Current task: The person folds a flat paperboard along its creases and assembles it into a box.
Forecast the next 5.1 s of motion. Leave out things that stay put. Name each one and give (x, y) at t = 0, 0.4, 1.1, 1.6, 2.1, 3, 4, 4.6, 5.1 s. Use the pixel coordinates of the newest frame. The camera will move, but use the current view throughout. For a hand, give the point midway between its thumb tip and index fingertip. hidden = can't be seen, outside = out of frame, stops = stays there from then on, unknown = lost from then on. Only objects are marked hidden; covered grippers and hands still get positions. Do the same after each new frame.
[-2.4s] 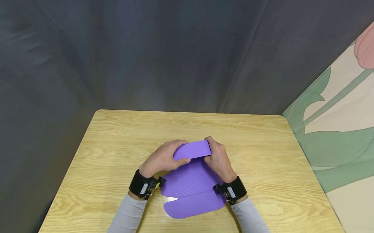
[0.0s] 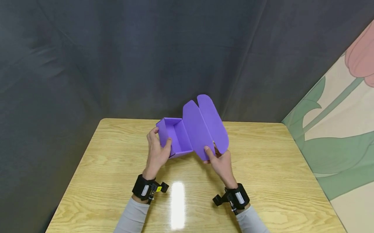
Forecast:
purple paperboard box: (193, 131) (194, 132) (197, 137) (198, 142) (195, 148) stops
left hand: (168, 134) (171, 135) (174, 140) (178, 152) (179, 160) (172, 135) (171, 138) (175, 140) (179, 140)
right hand: (211, 146) (216, 144) (221, 142) (223, 142) (221, 142) (231, 138) (226, 143) (222, 144) (223, 144)

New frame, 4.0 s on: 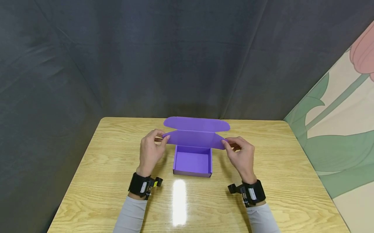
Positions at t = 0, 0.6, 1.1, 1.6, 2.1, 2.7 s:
left hand: (172, 137) (175, 139) (179, 139) (181, 137) stops
right hand: (227, 141) (223, 143) (224, 143) (222, 141) (220, 140) (219, 140)

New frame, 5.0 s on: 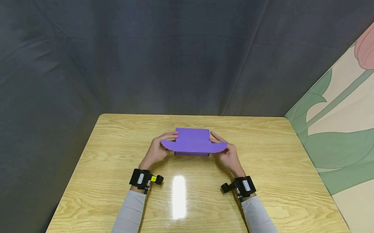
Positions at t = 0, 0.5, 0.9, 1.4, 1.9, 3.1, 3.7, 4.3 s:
left hand: (179, 145) (183, 141) (180, 137) (182, 140) (183, 144) (183, 143) (183, 142) (171, 131)
right hand: (216, 145) (217, 141) (214, 143) (211, 147) (211, 146) (210, 146) (212, 146) (228, 136)

